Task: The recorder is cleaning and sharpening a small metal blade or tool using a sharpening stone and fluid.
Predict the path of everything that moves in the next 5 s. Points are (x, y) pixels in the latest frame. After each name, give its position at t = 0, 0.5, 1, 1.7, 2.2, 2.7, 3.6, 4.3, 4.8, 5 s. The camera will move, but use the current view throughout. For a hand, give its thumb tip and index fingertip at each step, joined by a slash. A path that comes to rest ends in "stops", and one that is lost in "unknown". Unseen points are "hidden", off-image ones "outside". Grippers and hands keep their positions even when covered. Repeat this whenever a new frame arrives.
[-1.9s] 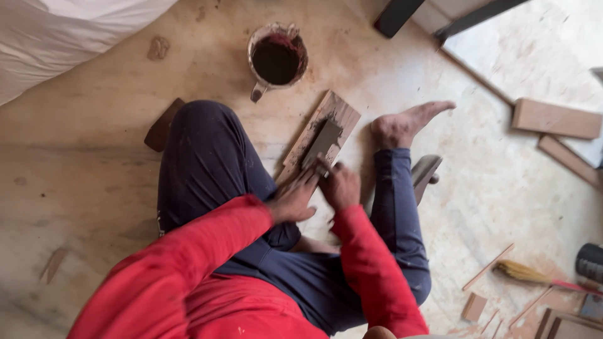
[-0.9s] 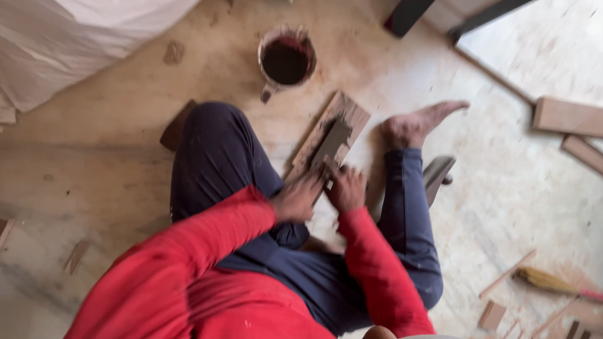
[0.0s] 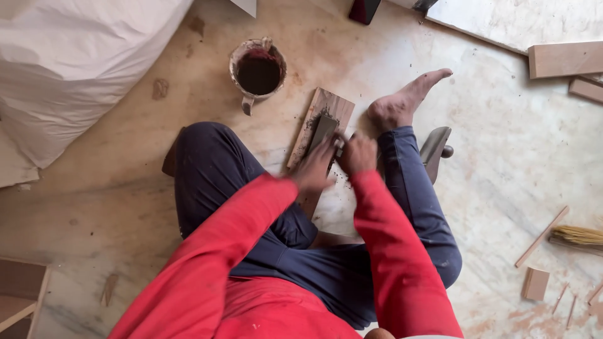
small metal plane blade: (339, 144) (344, 139) (344, 130) (329, 170) (330, 160) (324, 155) (332, 130) (318, 172) (322, 169) (335, 137)
left hand: (337, 184)/(333, 146) (337, 179)/(335, 144) (339, 167)/(339, 130) (329, 203)/(330, 160) (326, 196)/(328, 154) (318, 187)/(318, 153) (327, 159)/(325, 126) (317, 204)/(315, 163) (320, 198)/(319, 157) (330, 172)/(328, 138)
right hand: (336, 151)/(335, 136) (339, 146)/(341, 132) (338, 136)/(339, 123) (330, 169)/(330, 151) (328, 165)/(329, 147) (322, 160)/(322, 143) (323, 132)/(326, 119) (315, 171)/(314, 155) (317, 169)/(319, 152) (324, 143)/(328, 131)

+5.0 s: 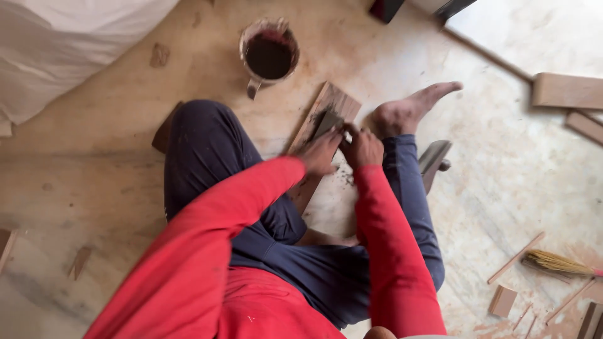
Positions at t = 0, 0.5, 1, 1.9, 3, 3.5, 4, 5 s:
small metal plane blade: (347, 137) (346, 148) (341, 158) (312, 170) (327, 163) (328, 175) (331, 178) (324, 170)
left hand: (335, 171)/(339, 136) (339, 183)/(343, 148) (328, 190)/(337, 152) (307, 202)/(312, 158) (318, 202)/(322, 159) (321, 208)/(324, 168) (323, 214)/(327, 169) (314, 201)/(324, 165)
right hand: (336, 142)/(341, 130) (341, 151)/(343, 140) (330, 169)/(336, 150) (313, 172)/(314, 151) (322, 170)/(324, 154) (328, 177)/(331, 162) (330, 180)/(334, 165) (328, 173)/(333, 159)

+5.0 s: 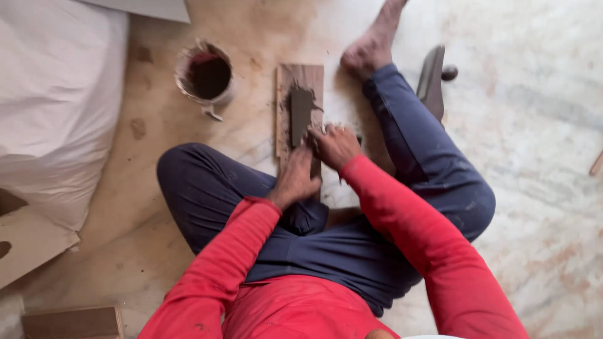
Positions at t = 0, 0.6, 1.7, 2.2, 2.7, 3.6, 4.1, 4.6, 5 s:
small metal plane blade: (311, 139) (313, 117) (320, 94) hidden hidden (301, 130) (298, 134) (303, 134) (311, 98)
left hand: (316, 172)/(309, 136) (317, 151)/(308, 115) (328, 131)/(320, 92) unknown
right hand: (317, 141)/(314, 126) (312, 120)/(311, 107) (317, 99)/(321, 94) (381, 20)/outside outside (299, 132)/(292, 112) (295, 135)/(288, 118) (301, 130)/(295, 115) (306, 107)/(301, 92)

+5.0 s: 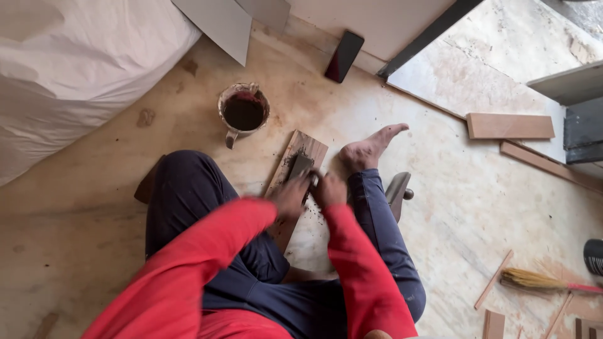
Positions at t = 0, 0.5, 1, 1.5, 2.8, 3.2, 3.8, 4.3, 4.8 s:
small metal plane blade: (314, 180) (313, 175) (313, 174) (314, 168) (301, 213) (302, 202) (305, 185) (308, 185) (315, 178)
left hand: (306, 212)/(308, 176) (307, 206)/(308, 176) (314, 212)/(311, 184) (317, 202)/(313, 175) (304, 244)/(306, 210) unknown
right hand: (308, 185)/(309, 172) (306, 180)/(309, 169) (316, 182)/(309, 171) (316, 173)/(309, 164) (299, 212)/(302, 203) unknown

